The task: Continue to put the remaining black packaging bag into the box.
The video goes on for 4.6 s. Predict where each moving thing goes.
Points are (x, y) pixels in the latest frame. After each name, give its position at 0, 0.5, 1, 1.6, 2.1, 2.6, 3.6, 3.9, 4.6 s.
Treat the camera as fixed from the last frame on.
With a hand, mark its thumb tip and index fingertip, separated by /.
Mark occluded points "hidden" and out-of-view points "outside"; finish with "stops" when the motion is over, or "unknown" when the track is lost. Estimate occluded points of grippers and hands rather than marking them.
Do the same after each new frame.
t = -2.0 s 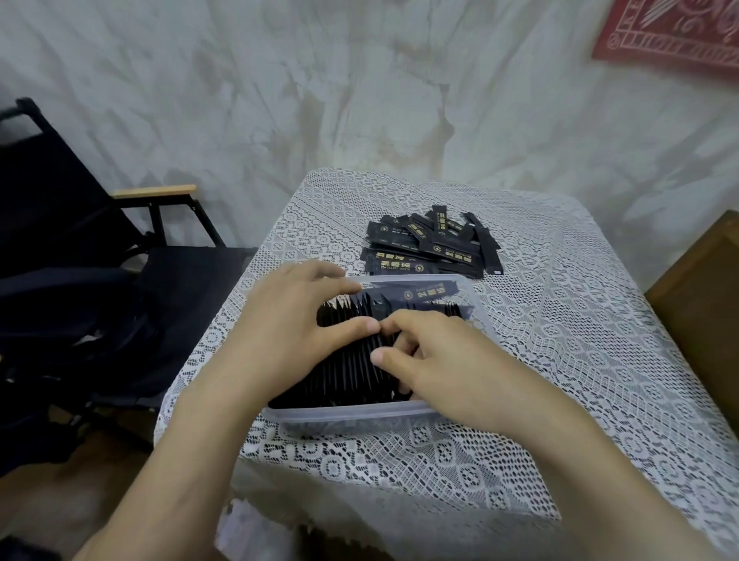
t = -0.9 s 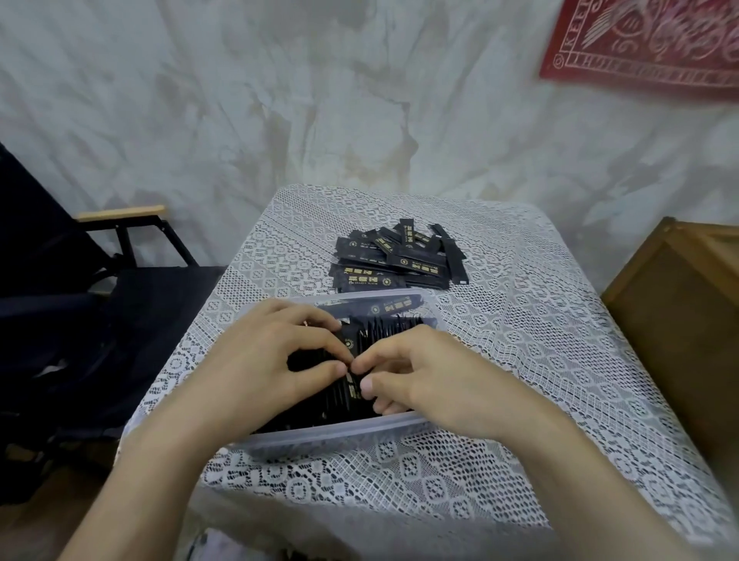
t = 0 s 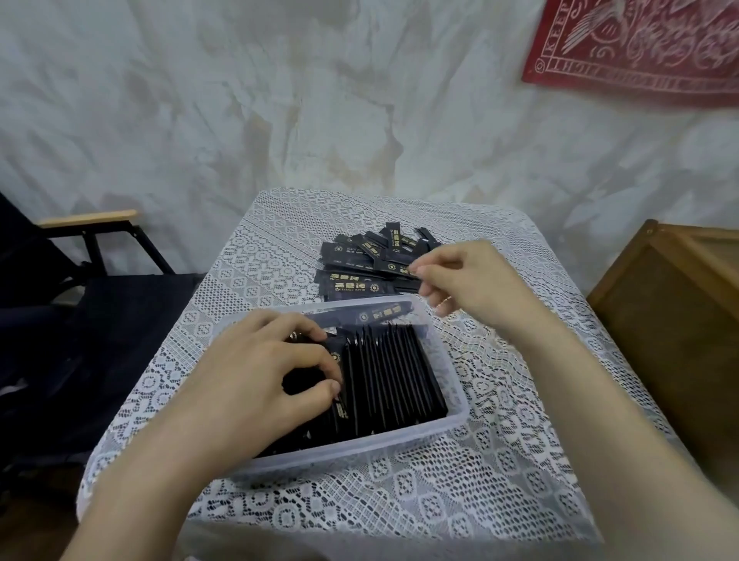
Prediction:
small bunch of black sachets: (396, 266) (400, 274) (377, 338) (348, 376) hidden hidden hidden hidden hidden
small bunch of black sachets: (354, 285) (354, 285) (354, 285) (354, 285) (354, 285) (354, 285) (345, 281) (359, 271) (365, 302)
left hand: (339, 380)/(342, 381) (337, 380)/(342, 380) (338, 379)/(342, 376) (343, 378)/(332, 354) (347, 375)/(360, 350) stops
right hand: (420, 273)/(411, 274) (401, 285)/(395, 277) (350, 329)/(361, 331) (343, 369)/(343, 346) (343, 397)/(341, 383) (457, 288)/(452, 296) (351, 299)/(351, 278) (361, 293)/(374, 286) (364, 323)/(366, 305)

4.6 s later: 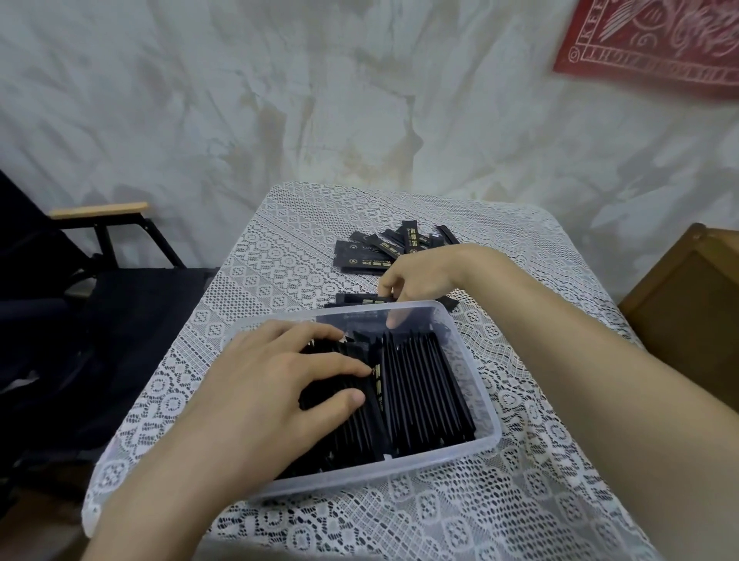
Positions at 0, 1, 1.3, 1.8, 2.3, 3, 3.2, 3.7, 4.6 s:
small bunch of black sachets: (387, 308) (396, 364) (389, 381) (388, 407) (374, 406) hidden hidden hidden hidden
left hand: (367, 391)/(381, 359) (368, 391)/(379, 362) (368, 391)/(377, 361) (368, 395)/(367, 353) (369, 386)/(359, 309) (381, 383)/(374, 316) (384, 383)/(368, 318) (371, 380)/(379, 337) (371, 383)/(388, 361)
right hand: (382, 327)/(383, 307) (398, 382)/(399, 367) (380, 401)/(383, 359) (374, 379)/(382, 372) (368, 395)/(375, 365) (379, 389)/(376, 365) (375, 388)/(372, 366) (379, 390)/(380, 383) (382, 388)/(375, 384)

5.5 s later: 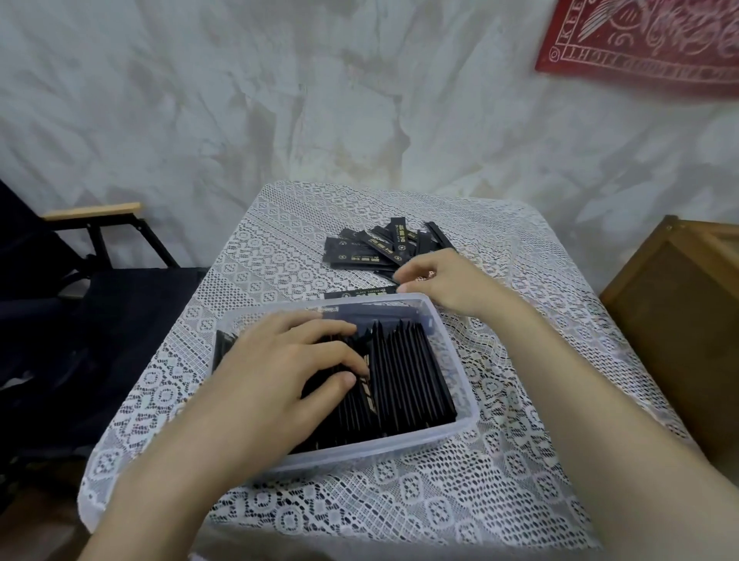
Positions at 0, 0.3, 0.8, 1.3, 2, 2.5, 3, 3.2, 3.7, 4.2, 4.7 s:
bunch of black sachets: (367, 303) (367, 295) (376, 289) (383, 307) (386, 309) (385, 309) (361, 299) (359, 301) (362, 297) (365, 300) (411, 284)
right hand: (398, 290)/(394, 281) (379, 316)/(375, 296) (386, 291)/(399, 296) (386, 310)/(388, 306) (390, 326)/(386, 320) (392, 324)/(393, 319) (352, 310)/(350, 296) (341, 319)/(358, 300) (348, 317)/(360, 303) (351, 331)/(361, 317) (400, 289)/(411, 291)

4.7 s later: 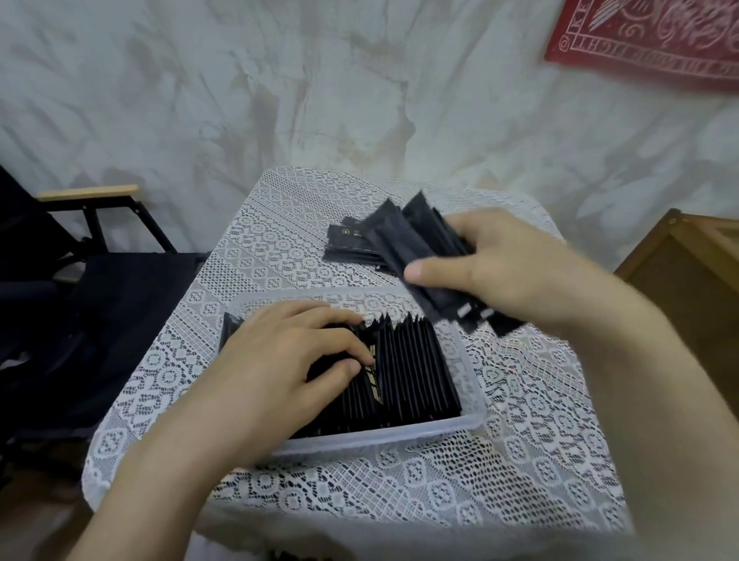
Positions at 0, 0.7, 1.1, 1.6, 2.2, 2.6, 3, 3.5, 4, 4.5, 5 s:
bunch of black sachets: (430, 264) (409, 349) (413, 342) (419, 341) (422, 340) (419, 332) (422, 330) (413, 327) (418, 313) (415, 313) (408, 349)
left hand: (363, 359)/(378, 355) (363, 358)/(378, 354) (364, 360)/(378, 345) (369, 360)/(389, 339) (382, 367)/(405, 341) (383, 371)/(402, 352) (383, 372)/(402, 351) (379, 367)/(404, 328) (380, 368)/(400, 351) (376, 368)/(394, 357) (376, 370)/(400, 352)
right hand: (410, 273)/(420, 276) (384, 344)/(405, 354) (388, 340)/(393, 357) (392, 333)/(386, 347) (406, 322)/(393, 340) (401, 301)/(414, 330) (400, 332)/(399, 340) (395, 328)/(392, 328) (400, 307)/(397, 318) (398, 306)/(407, 333) (392, 332)/(410, 336)

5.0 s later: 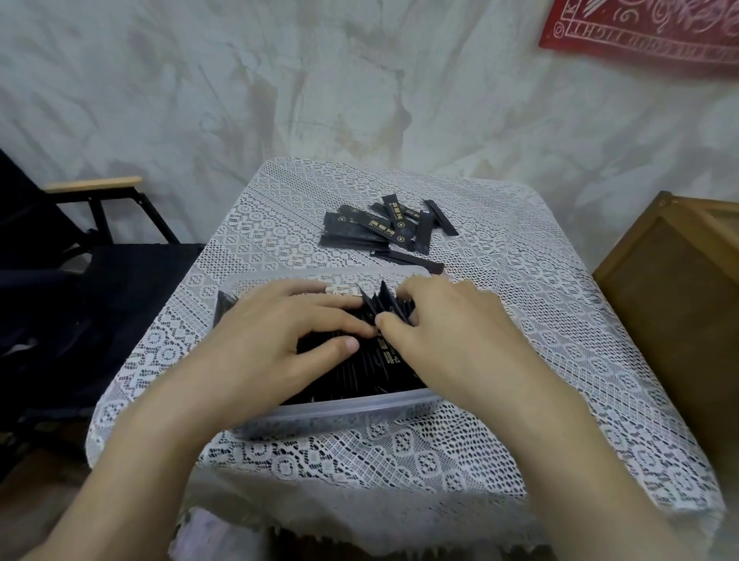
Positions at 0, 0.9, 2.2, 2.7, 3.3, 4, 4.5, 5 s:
left hand: (360, 339)/(386, 325) (355, 326)/(373, 319) (370, 339)/(392, 316) (367, 341)/(388, 334) (381, 344)/(398, 337) (380, 347)/(397, 344) stops
right hand: (379, 307)/(398, 312) (372, 312)/(392, 335) (374, 346)/(378, 330) (407, 359)/(375, 348) (412, 334)/(390, 342) (396, 352)/(386, 357) (413, 248)/(416, 240) (368, 239)/(379, 235)

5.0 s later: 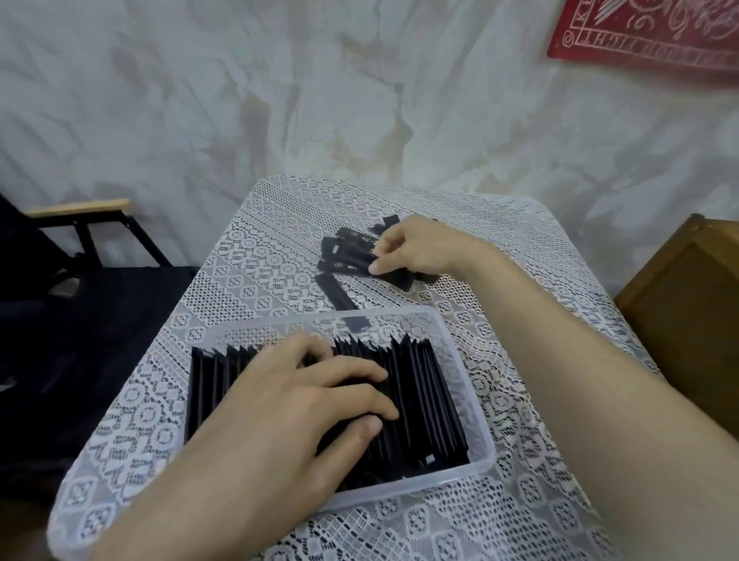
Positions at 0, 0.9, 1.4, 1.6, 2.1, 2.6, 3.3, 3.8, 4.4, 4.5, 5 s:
stack of black sachets: (372, 264) (360, 278) (359, 267) (359, 267) (404, 220) (463, 315) (490, 337) (489, 348) (488, 351) (486, 354) (498, 335)
right hand: (370, 270)/(382, 266) (354, 298)/(368, 289) (353, 278)/(358, 244) (353, 279)/(355, 257) (395, 221)/(396, 212) (420, 301)/(426, 298) (465, 325)/(477, 323) (468, 326)/(483, 324) (472, 326)/(482, 331) (469, 334)/(480, 332) (470, 317)/(481, 315)

